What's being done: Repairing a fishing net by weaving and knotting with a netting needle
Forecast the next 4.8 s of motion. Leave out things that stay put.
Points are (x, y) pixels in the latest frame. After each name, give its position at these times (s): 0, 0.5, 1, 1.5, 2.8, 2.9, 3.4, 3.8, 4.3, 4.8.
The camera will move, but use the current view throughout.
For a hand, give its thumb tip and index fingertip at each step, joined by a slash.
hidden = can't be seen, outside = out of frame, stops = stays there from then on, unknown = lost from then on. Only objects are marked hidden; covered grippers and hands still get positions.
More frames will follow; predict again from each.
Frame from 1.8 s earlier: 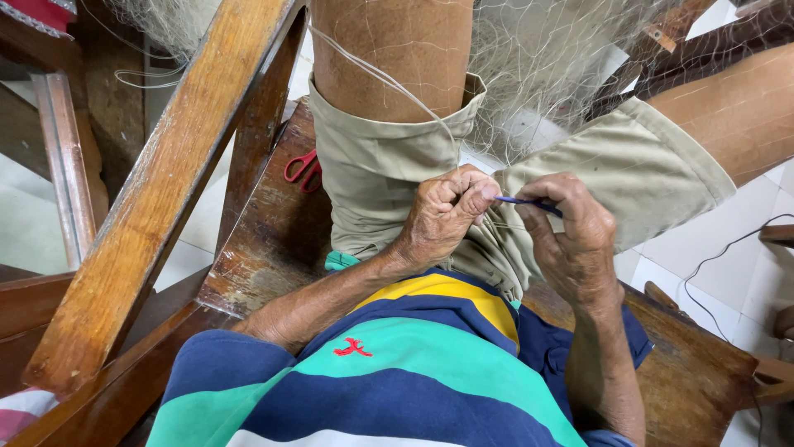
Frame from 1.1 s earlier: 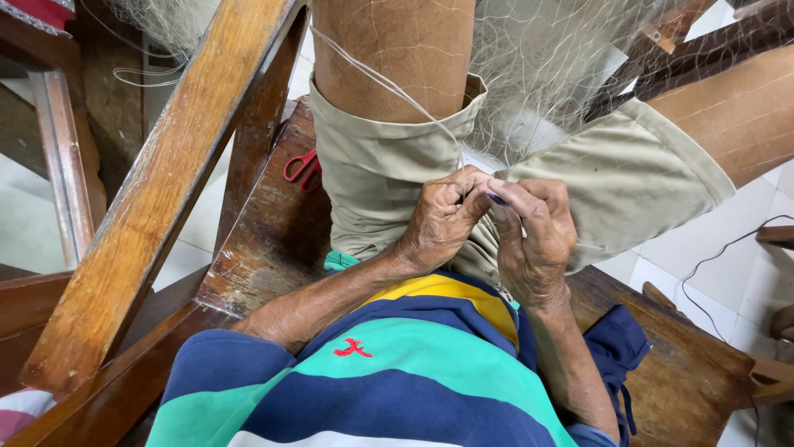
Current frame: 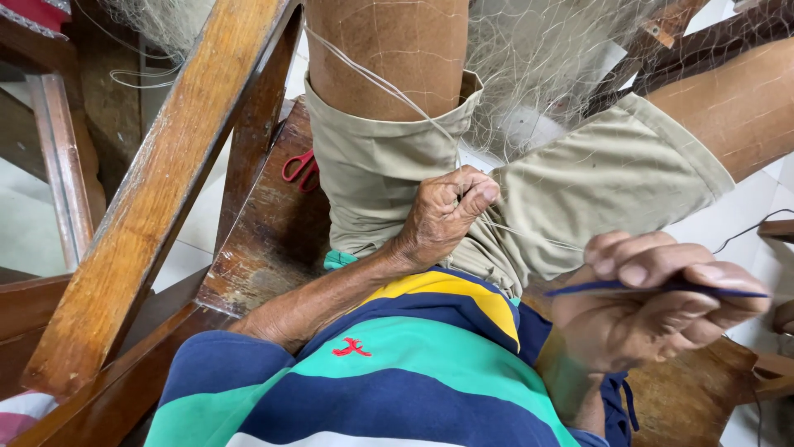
blue netting needle: (658, 287) (705, 227) (712, 205) (722, 170) (500, 41) (471, 36) (393, 79) (314, 133) (371, 162) (579, 150)
translucent nylon fishing net: (543, 68) (541, 70) (540, 74) (541, 74) (634, 32) (634, 29) (574, 39) (558, 72) (552, 60) (551, 76)
white doubled cord: (413, 107) (411, 109) (407, 112) (408, 112) (406, 115) (406, 114) (335, 57) (354, 69) (391, 98) (413, 115)
left hand: (492, 191)/(495, 197) (492, 197)/(496, 200) (493, 202)/(493, 209) (494, 207)/(493, 218) (508, 232)/(511, 229) (508, 233)/(511, 230) (508, 229)/(493, 235) (510, 229)/(496, 235) (512, 232)/(502, 239) (509, 235)/(506, 248)
right hand: (703, 303)/(708, 285) (766, 231)/(738, 200) (793, 168)/(739, 162) (734, 182)/(721, 156) (509, 50)/(500, 17) (479, 42)/(474, 15) (444, 76)/(411, 65) (370, 118)/(341, 121) (400, 169)/(380, 138) (577, 160)/(572, 142)

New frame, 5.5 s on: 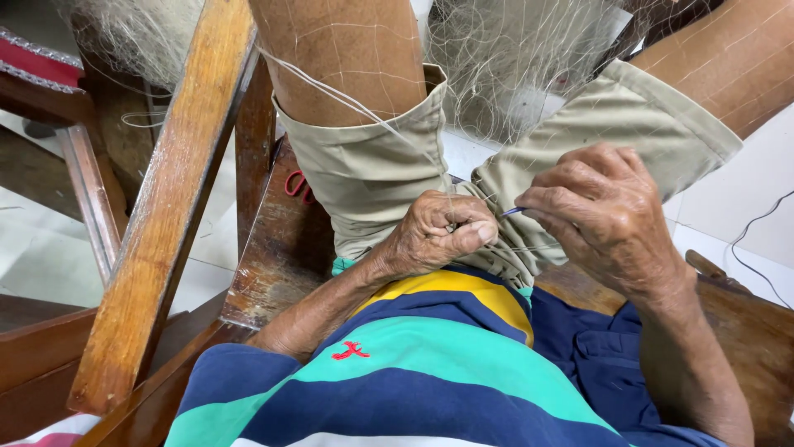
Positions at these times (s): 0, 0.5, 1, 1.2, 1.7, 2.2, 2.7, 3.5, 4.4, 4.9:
blue netting needle: (515, 211) (501, 211) (484, 220) (489, 215) (495, 219) (502, 223) (509, 228) (558, 259) (516, 258) (502, 262)
left hand: (492, 231)/(487, 243) (489, 231)/(484, 241) (486, 231)/(478, 239) (481, 228)/(480, 236) (492, 225)/(480, 234) (497, 219)/(487, 233) (505, 223)/(499, 237) (483, 208)/(481, 214) (474, 202)/(476, 206) (470, 201)/(472, 210)
right hand: (524, 208)/(528, 200) (511, 206)/(509, 203) (506, 207)/(500, 212) (503, 210)/(508, 206) (517, 209)/(491, 211) (492, 212)/(493, 211) (514, 257)/(520, 245) (620, 254)/(616, 251) (489, 240)/(487, 239) (481, 243)/(475, 247)

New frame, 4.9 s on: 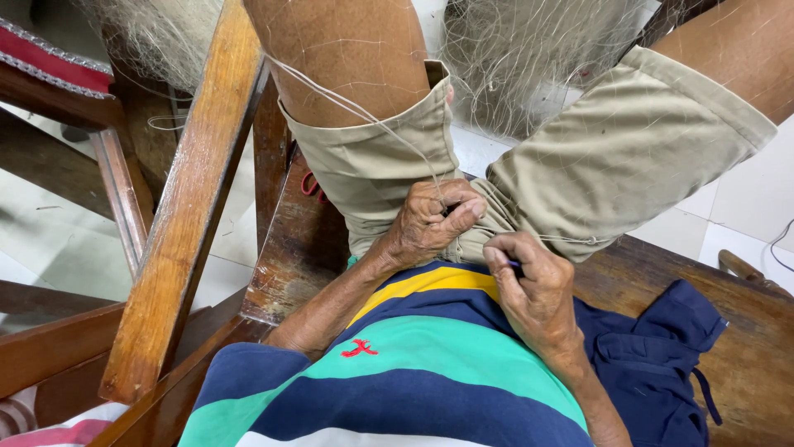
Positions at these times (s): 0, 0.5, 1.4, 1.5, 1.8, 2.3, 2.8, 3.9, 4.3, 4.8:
blue netting needle: (514, 264) (527, 275) (536, 244) (537, 249) (536, 257) (565, 257) (594, 240) (728, 150) (764, 144) (739, 153)
translucent nylon fishing net: (527, 56) (529, 56) (521, 61) (518, 61) (514, 61) (505, 66) (512, 67) (546, 42) (547, 42) (537, 46)
left hand: (481, 203)/(483, 211) (485, 206)/(485, 212) (475, 204)/(481, 213) (476, 203)/(483, 212) (474, 204)/(486, 208) (456, 223)/(493, 206) (469, 205)/(506, 210) (528, 166)/(548, 142) (535, 174)/(554, 144) (560, 182)/(564, 133)
right hand: (492, 245)/(486, 249) (501, 254)/(495, 257) (503, 217)/(501, 218) (503, 221)/(499, 220) (503, 223)/(497, 224) (524, 218)/(520, 216) (549, 199)/(547, 201) (622, 116)/(628, 113) (646, 105)/(660, 99) (638, 103)/(648, 102)

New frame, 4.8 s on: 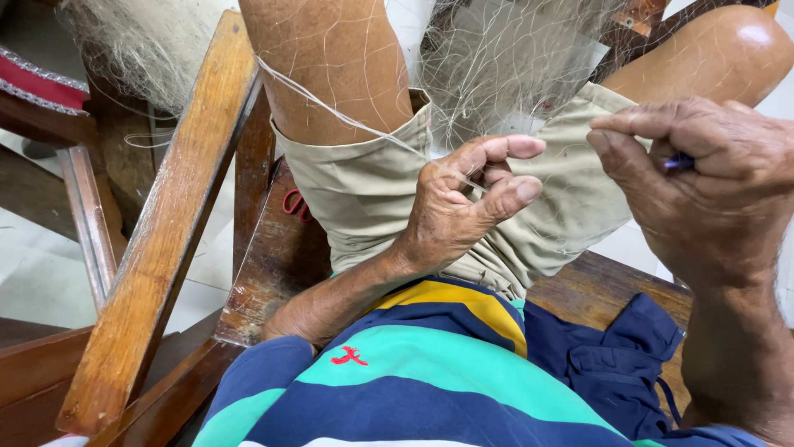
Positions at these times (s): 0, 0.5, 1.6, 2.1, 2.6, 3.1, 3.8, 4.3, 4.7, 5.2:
blue netting needle: (677, 163) (644, 206) (597, 225) (585, 229) (569, 230) (547, 222) (542, 219) (557, 200) (540, 208) (521, 218)
translucent nylon fishing net: (511, 72) (502, 71) (494, 77) (489, 75) (490, 76) (488, 75) (488, 73) (484, 74) stops
white doubled cord: (385, 135) (382, 138) (367, 145) stops
left hand: (534, 188)/(536, 146) (530, 197)/(535, 151) (464, 185)/(521, 187) (463, 196)/(510, 187) (453, 196)/(498, 183) (459, 196)/(497, 186) (462, 197)/(486, 204) (455, 200)/(479, 215) (456, 205)/(478, 217) (451, 204)/(472, 219)
right hand: (596, 121)/(604, 121) (581, 158)/(585, 166) (545, 179)/(551, 195) (532, 190)/(538, 197) (523, 193)/(524, 200) (511, 182)/(513, 195) (501, 188)/(511, 191) (529, 205)/(538, 166) (554, 210)/(550, 206) (527, 218)/(522, 213)

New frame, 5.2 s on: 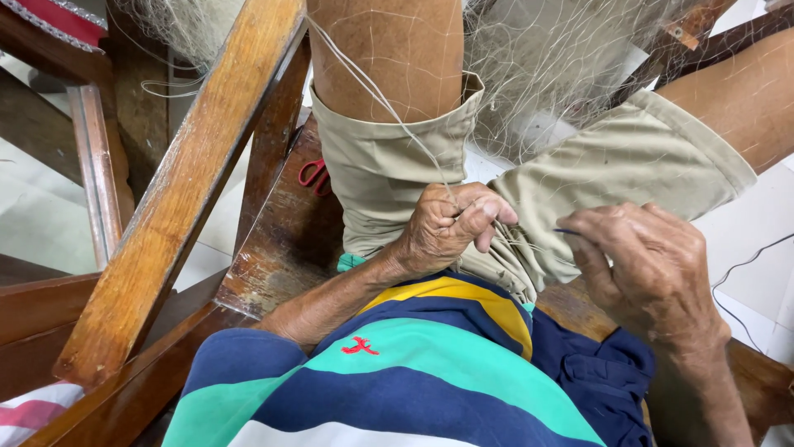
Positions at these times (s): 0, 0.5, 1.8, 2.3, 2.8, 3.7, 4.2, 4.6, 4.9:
blue netting needle: (566, 230) (544, 213) (609, 159) (613, 155) (624, 151) (630, 287) (548, 273) (597, 238) (567, 226)
translucent nylon fishing net: (548, 72) (550, 73) (544, 69) (544, 73) (546, 74) (574, 76) (588, 77) (584, 79) (582, 78)
white doubled cord: (411, 135) (411, 135) (410, 136) (414, 130) (415, 135) (400, 132) (390, 130) (400, 133) (399, 132)
left hand: (493, 205)/(510, 223) (499, 214)/(512, 229) (497, 223)/(481, 240) (497, 233)/(471, 244) (497, 234)/(483, 244) (501, 214)/(508, 227) (496, 202)/(503, 212) (504, 222)/(511, 234) (507, 227)/(510, 238)
right hand: (572, 230)/(568, 225) (558, 208)/(551, 211) (515, 168)/(503, 187) (523, 188)/(511, 204) (540, 194)/(521, 214) (626, 295)/(628, 280) (554, 284)/(545, 252) (571, 237)/(571, 206) (521, 232)/(533, 212)

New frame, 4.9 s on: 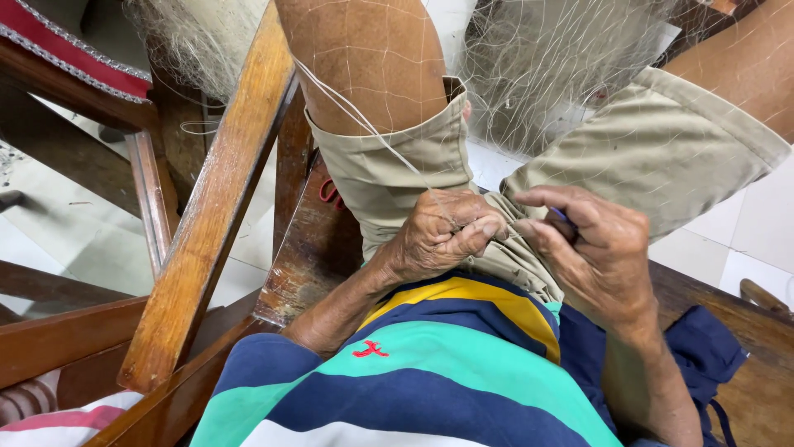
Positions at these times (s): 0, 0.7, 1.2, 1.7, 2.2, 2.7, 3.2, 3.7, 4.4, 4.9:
blue netting needle: (560, 217) (569, 224) (564, 232) (551, 232) (526, 225) (524, 228) (554, 199) (586, 270) (551, 257) (515, 198)
translucent nylon fishing net: (553, 68) (542, 66) (538, 67) (541, 68) (539, 68) (540, 69) (543, 69) (542, 61) (544, 47) (572, 47)
white doubled cord: (383, 143) (387, 145) (386, 142) (389, 142) (390, 141) (390, 141) (376, 139) (370, 135) (354, 132) (351, 130)
left hand: (495, 223)/(504, 234) (476, 209)/(497, 213) (463, 204)/(478, 200) (464, 205)/(481, 197) (463, 206)/(486, 203) (472, 198)/(480, 209) (449, 197)/(457, 208) (441, 185)/(449, 199) (429, 184)/(434, 203) (423, 206)/(430, 219)
right hand: (513, 228)/(524, 206) (526, 207)/(531, 211) (529, 212)/(530, 217) (510, 212)/(513, 216) (490, 207)/(492, 208) (494, 210)/(490, 207) (555, 206)/(532, 205) (577, 280)/(554, 260) (564, 258)/(556, 235) (505, 200)/(506, 186)

